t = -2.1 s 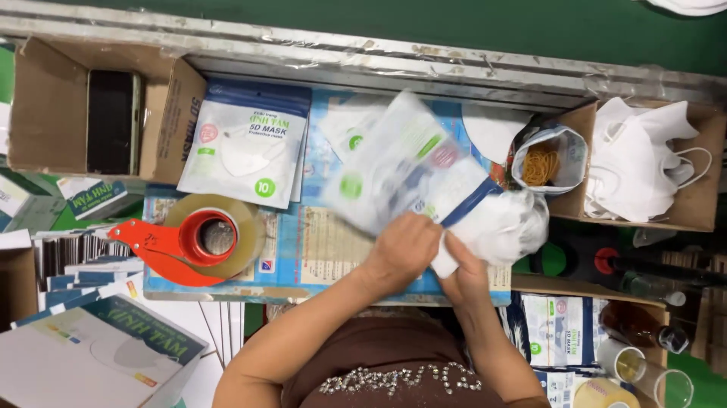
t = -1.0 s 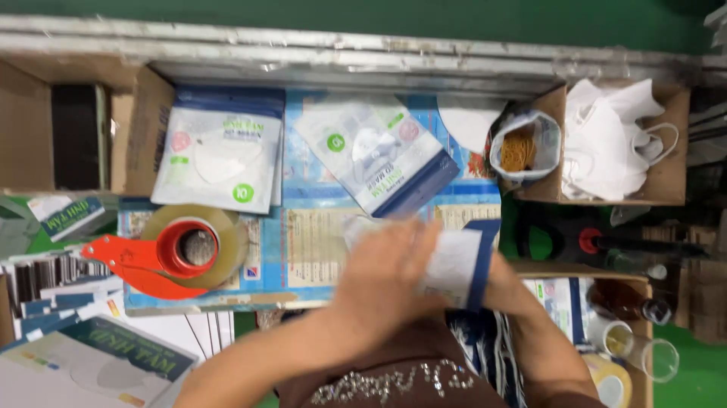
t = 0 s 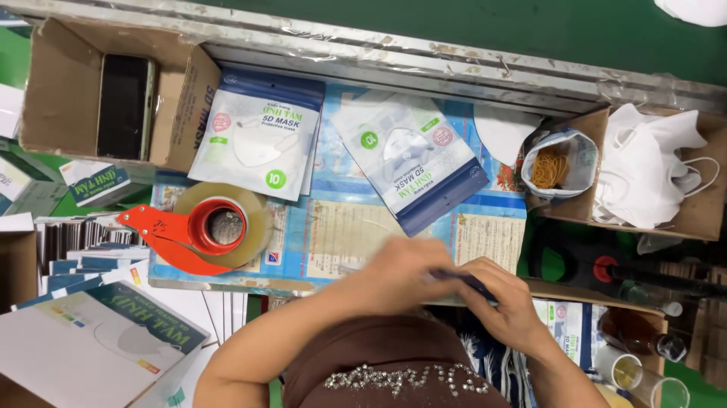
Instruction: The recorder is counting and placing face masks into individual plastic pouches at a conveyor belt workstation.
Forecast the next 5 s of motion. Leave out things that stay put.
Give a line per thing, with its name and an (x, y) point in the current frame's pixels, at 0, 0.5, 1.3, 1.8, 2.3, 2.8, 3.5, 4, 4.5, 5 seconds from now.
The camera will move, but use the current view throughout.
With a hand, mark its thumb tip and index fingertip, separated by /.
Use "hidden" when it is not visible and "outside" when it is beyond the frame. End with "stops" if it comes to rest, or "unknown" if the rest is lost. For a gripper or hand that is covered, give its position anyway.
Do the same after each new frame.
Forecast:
white and blue mask pouch: (460, 283) (450, 252) (250, 121) (255, 129) stops
bunch of white masks: (695, 9) (695, 9) (695, 9) (695, 9) (695, 9) (695, 9) (695, 9) outside (452, 119) (384, 242)
left hand: (457, 282)/(443, 272) (421, 245)/(411, 217) (227, 106)/(211, 89) (368, 174)/(356, 137) (431, 231)/(426, 169) (399, 182)/(383, 150) (391, 174)/(376, 146) (385, 172)/(371, 146) (381, 180)/(370, 143) (385, 263)/(386, 231)
right hand: (460, 287)/(459, 278) (500, 274)/(494, 274) (408, 264)/(410, 258) (469, 52)/(492, 20) (469, 18)/outside (485, 17)/outside (481, 23)/outside outside (476, 143)/(489, 93) (400, 271)/(410, 234)

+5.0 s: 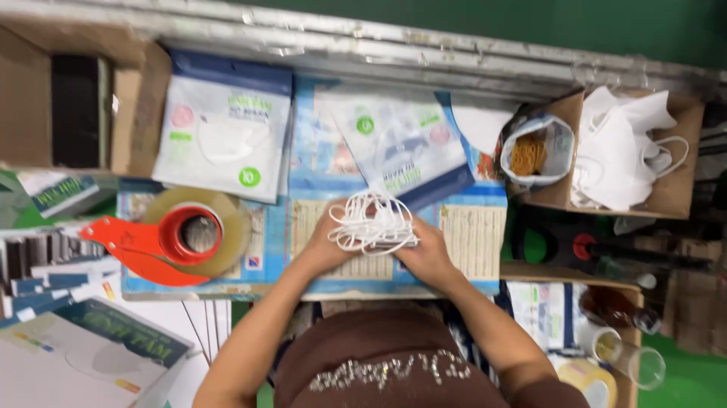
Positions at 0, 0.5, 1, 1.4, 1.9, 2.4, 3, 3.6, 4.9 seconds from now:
white and blue mask pouch: (403, 147) (403, 147) (403, 147) (403, 147) (403, 147) (402, 142) (397, 145) (427, 184) (408, 256)
bunch of white masks: (373, 224) (384, 251) (405, 281) (410, 236) (401, 270) (501, 212) (487, 208) (516, 241) hidden
left hand: (375, 245)/(374, 213) (380, 274)/(383, 242) (390, 288)/(402, 267) (407, 258)/(413, 247) (398, 270)/(408, 244) (414, 213)/(423, 193) (425, 196)/(428, 187) (440, 239)/(437, 221) (441, 249)/(454, 228)
right hand: (391, 252)/(399, 215) (398, 269)/(403, 235) (405, 266)/(403, 232) (413, 268)/(405, 235) (407, 266)/(409, 236) (467, 223)/(455, 207) (459, 219)/(463, 197) (451, 241)/(446, 224) unknown

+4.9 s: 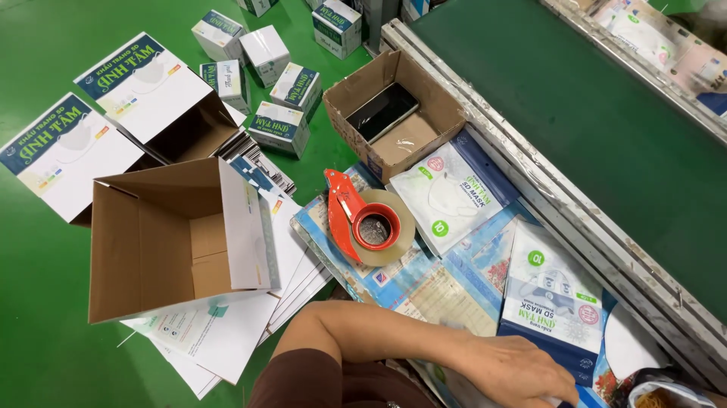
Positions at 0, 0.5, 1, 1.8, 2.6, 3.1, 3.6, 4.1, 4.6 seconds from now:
white and blue mask pouch: (500, 391) (525, 376) (491, 203) (445, 187) stops
bunch of white masks: hidden hidden hidden outside outside outside outside outside (680, 258)
left hand: outside (570, 361)/(559, 349) (494, 197)/(465, 161) (498, 309)/(502, 287) (497, 300)/(499, 268) (507, 302)/(511, 274) (507, 296)/(510, 268) (500, 286)/(504, 268) (500, 291)/(502, 272)

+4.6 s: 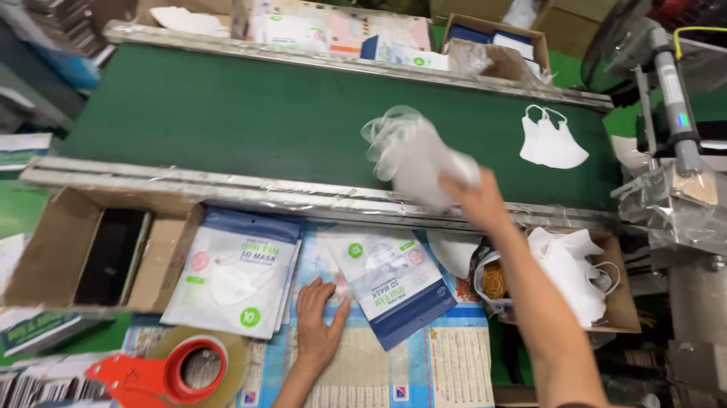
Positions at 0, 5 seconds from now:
white and blue mask pouch: (392, 283) (396, 383)
left hand: (342, 302)/(331, 287) (379, 364)/(366, 341)
right hand: (443, 184)/(441, 174) (463, 375)/(462, 368)

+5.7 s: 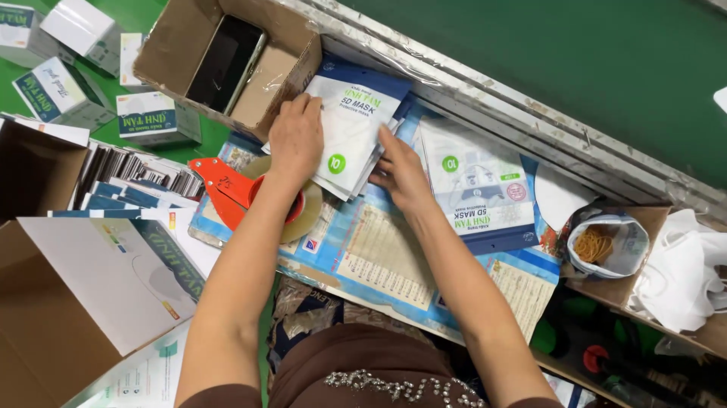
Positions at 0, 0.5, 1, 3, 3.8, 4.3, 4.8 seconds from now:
stack of filled mask pouches: (346, 130) (355, 128) (463, 282) (115, 329) hidden hidden hidden
bunch of white masks: hidden hidden hidden hidden outside (722, 59) (478, 197)
left hand: (320, 115)/(320, 102) (323, 114)/(319, 100) (408, 306)/(411, 234) (128, 308)/(141, 306) unknown
right hand: (383, 135)/(373, 141) (357, 134)/(368, 111) (469, 295)/(485, 242) unknown

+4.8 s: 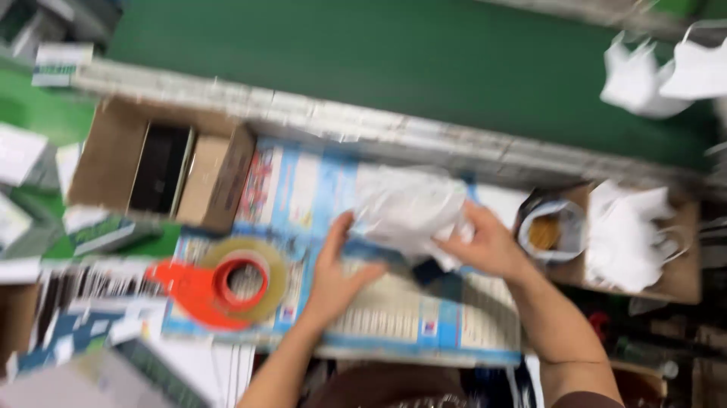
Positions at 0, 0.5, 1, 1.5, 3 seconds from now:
white and blue mask pouch: (426, 263) (426, 263) (426, 263) (446, 204) (440, 283)
bunch of white masks: (411, 210) (400, 290) (408, 334) (532, 272) (485, 316)
left hand: (382, 265)/(358, 222) (393, 327)/(381, 280) (410, 338)/(415, 321) (452, 270)/(464, 249) (468, 315)/(469, 302)
right hand: (435, 241)/(428, 208) (409, 321)/(406, 295) (415, 325)/(415, 295) (483, 279)/(476, 262) (446, 310)/(451, 282)

